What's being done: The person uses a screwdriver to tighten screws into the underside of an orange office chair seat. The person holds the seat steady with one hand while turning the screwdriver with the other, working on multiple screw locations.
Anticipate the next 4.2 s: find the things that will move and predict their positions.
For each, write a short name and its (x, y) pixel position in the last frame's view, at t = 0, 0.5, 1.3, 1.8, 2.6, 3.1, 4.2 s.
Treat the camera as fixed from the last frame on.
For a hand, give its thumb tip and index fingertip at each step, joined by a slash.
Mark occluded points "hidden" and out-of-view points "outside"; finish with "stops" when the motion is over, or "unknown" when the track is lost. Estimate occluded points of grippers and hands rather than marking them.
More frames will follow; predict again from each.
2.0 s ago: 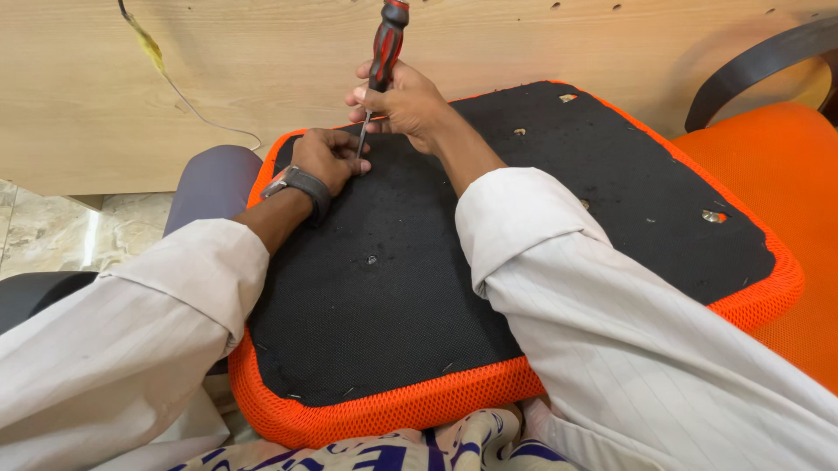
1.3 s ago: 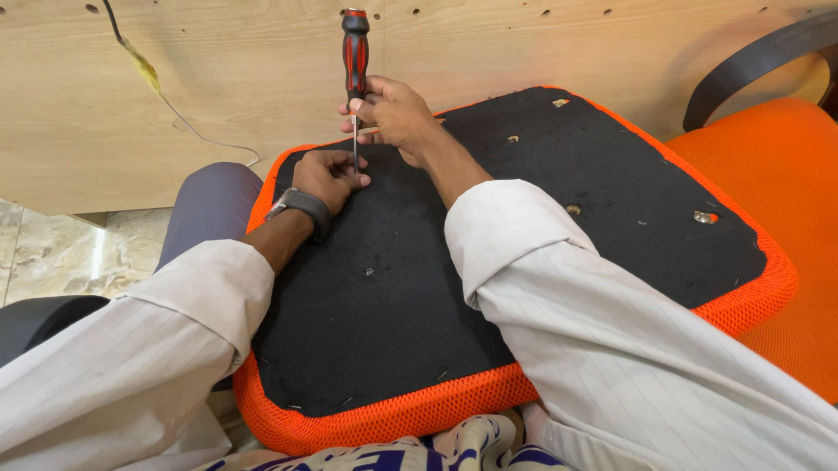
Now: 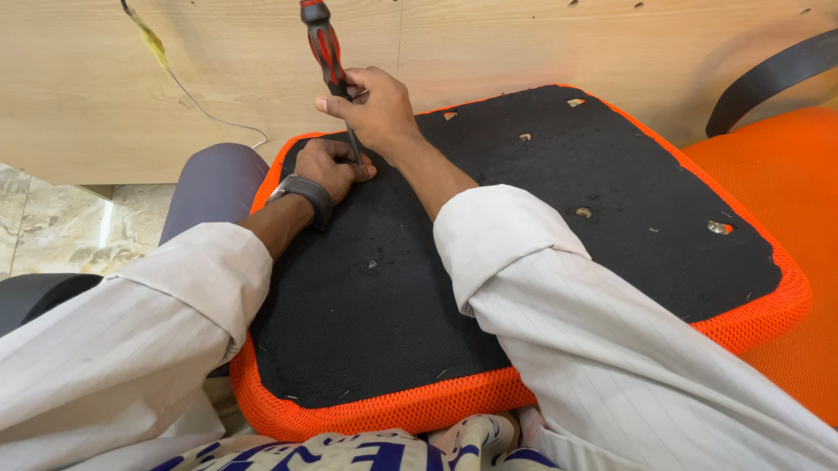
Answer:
red and black screwdriver: (334, 73) (334, 75) (356, 73) (360, 71) (388, 71) (370, 70) (369, 63)
orange chair seat with black underside: (495, 253) (495, 253) (480, 242) (459, 259) (461, 249) stops
left hand: (370, 172)/(365, 166) (368, 174)/(365, 168) (319, 139)/(290, 147) (294, 133)/(268, 140) (365, 157)/(367, 148) stops
right hand: (318, 103)/(334, 86) (324, 105)/(332, 97) (338, 91)/(344, 94) (345, 79)/(354, 82) (368, 82)/(376, 93) (355, 75)/(361, 85) (338, 58)/(368, 80)

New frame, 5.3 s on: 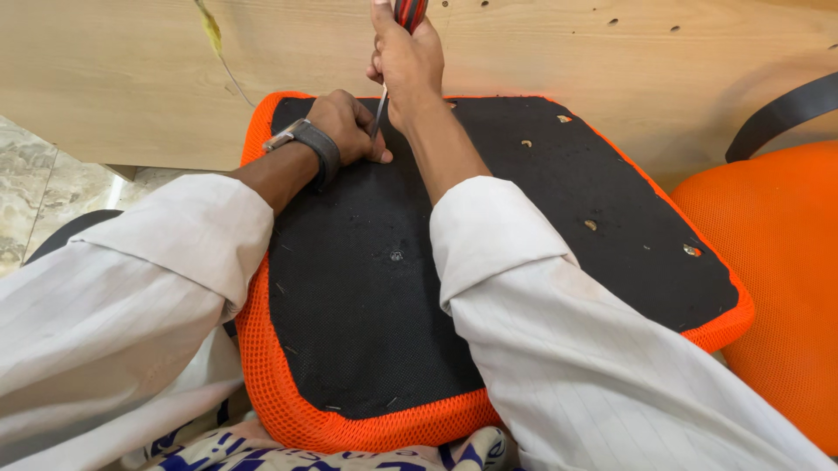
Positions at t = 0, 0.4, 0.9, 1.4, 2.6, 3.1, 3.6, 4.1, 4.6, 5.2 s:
red and black screwdriver: (399, 39) (380, 16) (390, 51) (390, 47) (394, 35) (374, 57) (384, 55) (384, 57) (406, 55) (427, 57)
left hand: (385, 159)/(376, 146) (384, 160)/(371, 143) (387, 152)/(382, 145) (386, 157)/(379, 146) (384, 156)/(376, 144) (386, 158)/(373, 146) (388, 158)/(378, 146) (390, 137)/(390, 128) (394, 144)/(390, 129) (393, 143)/(389, 136)
right hand: outside/(383, 29) outside/(372, 34) (366, 15)/(372, 37) (361, 66)/(375, 54) (361, 11)/(388, 38) (339, 23)/(368, 61) (364, 65)/(376, 62) (377, 65)/(376, 47) (395, 65)/(394, 61) (402, 74)/(403, 62)

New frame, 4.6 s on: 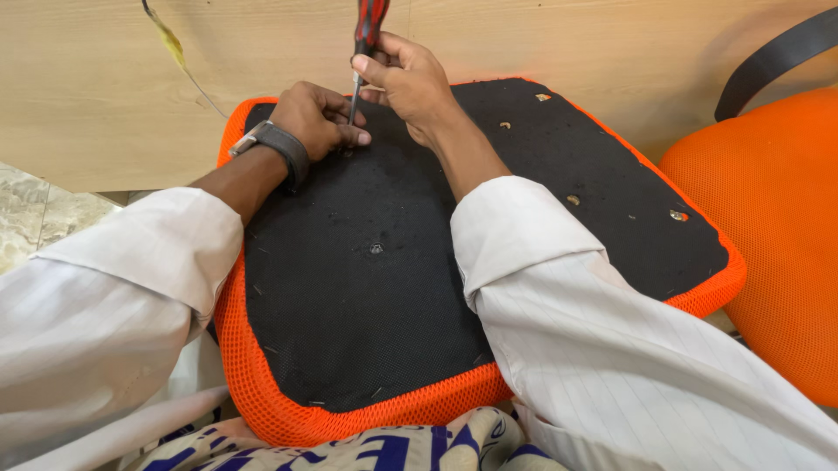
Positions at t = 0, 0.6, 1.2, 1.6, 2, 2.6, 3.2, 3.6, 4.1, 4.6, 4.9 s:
red and black screwdriver: (364, 47) (385, 47) (368, 49) (382, 54) (388, 47) (382, 44) (366, 47) (372, 48) (371, 47) (374, 48) (380, 47)
right hand: (353, 58)/(353, 55) (361, 66)/(363, 55) (346, 80)/(355, 71) (357, 85)/(363, 68) (360, 64)/(372, 79) (359, 51)/(365, 50) (344, 58)/(354, 40) (358, 53)/(370, 39) (354, 55)/(363, 40) (357, 53)/(364, 42) (360, 50)/(367, 37)

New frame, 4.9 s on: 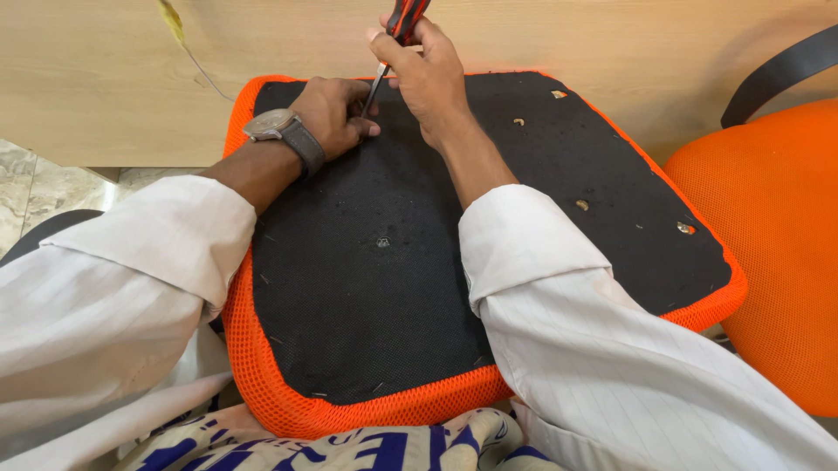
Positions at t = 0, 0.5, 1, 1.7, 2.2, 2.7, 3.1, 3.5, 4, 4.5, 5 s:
right hand: (376, 36)/(383, 22) (372, 42)/(375, 25) (372, 39)/(378, 37) (373, 41)/(383, 29) (362, 46)/(373, 21) (370, 40)/(380, 35) (375, 43)/(376, 15) (378, 46)/(382, 19) (370, 44)/(380, 34) (375, 33)/(381, 21) (377, 45)/(372, 23)

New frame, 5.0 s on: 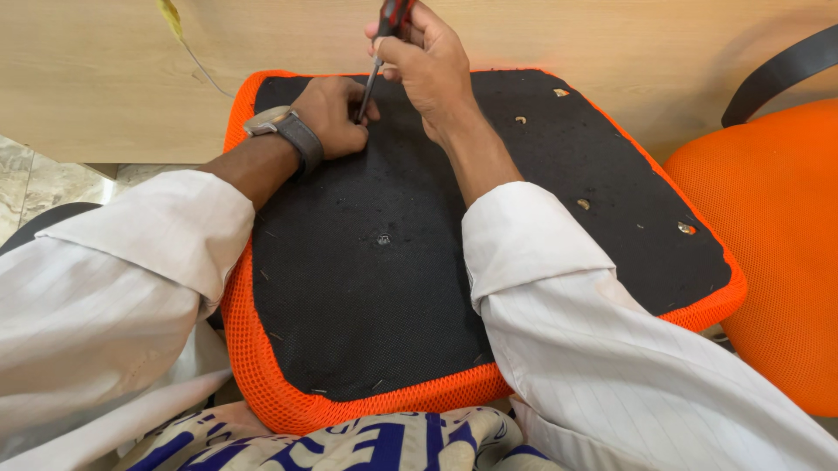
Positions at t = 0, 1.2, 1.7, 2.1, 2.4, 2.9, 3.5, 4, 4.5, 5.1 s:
left hand: (365, 127)/(366, 120) (378, 137)/(365, 116) (367, 103)/(376, 86) (367, 102)/(375, 87) (368, 104)/(365, 84) (384, 111)/(364, 82) (379, 107)/(364, 87) (379, 112)/(363, 82) (375, 120)/(365, 108) (374, 120)/(376, 92)
right hand: (378, 43)/(373, 20) (376, 33)/(380, 25) (380, 31)/(377, 30) (380, 33)/(393, 40) (375, 40)/(385, 43) (376, 41)/(388, 14) (376, 41)/(386, 34) (370, 43)/(381, 13) (375, 40)/(381, 14) (388, 40)/(399, 3)

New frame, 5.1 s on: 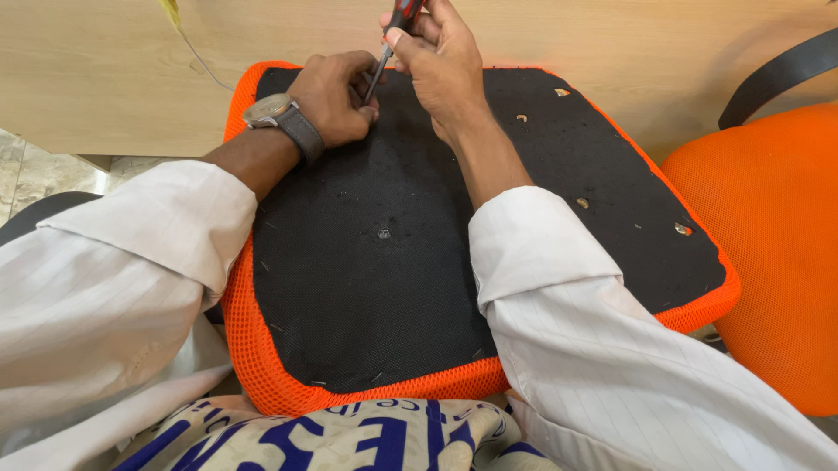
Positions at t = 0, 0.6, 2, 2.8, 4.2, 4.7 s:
red and black screwdriver: (399, 25) (400, 25) (406, 21) (397, 24) (442, 31) (445, 36)
left hand: (376, 114)/(378, 85) (372, 114)/(375, 90) (375, 110)/(373, 96) (385, 109)/(363, 98) (378, 123)/(371, 105) (376, 122)/(369, 106)
right hand: (392, 32)/outside (382, 38)/outside (383, 26)/(396, 20) (376, 37)/(391, 13) (391, 48)/(420, 48) (398, 56)/(426, 54)

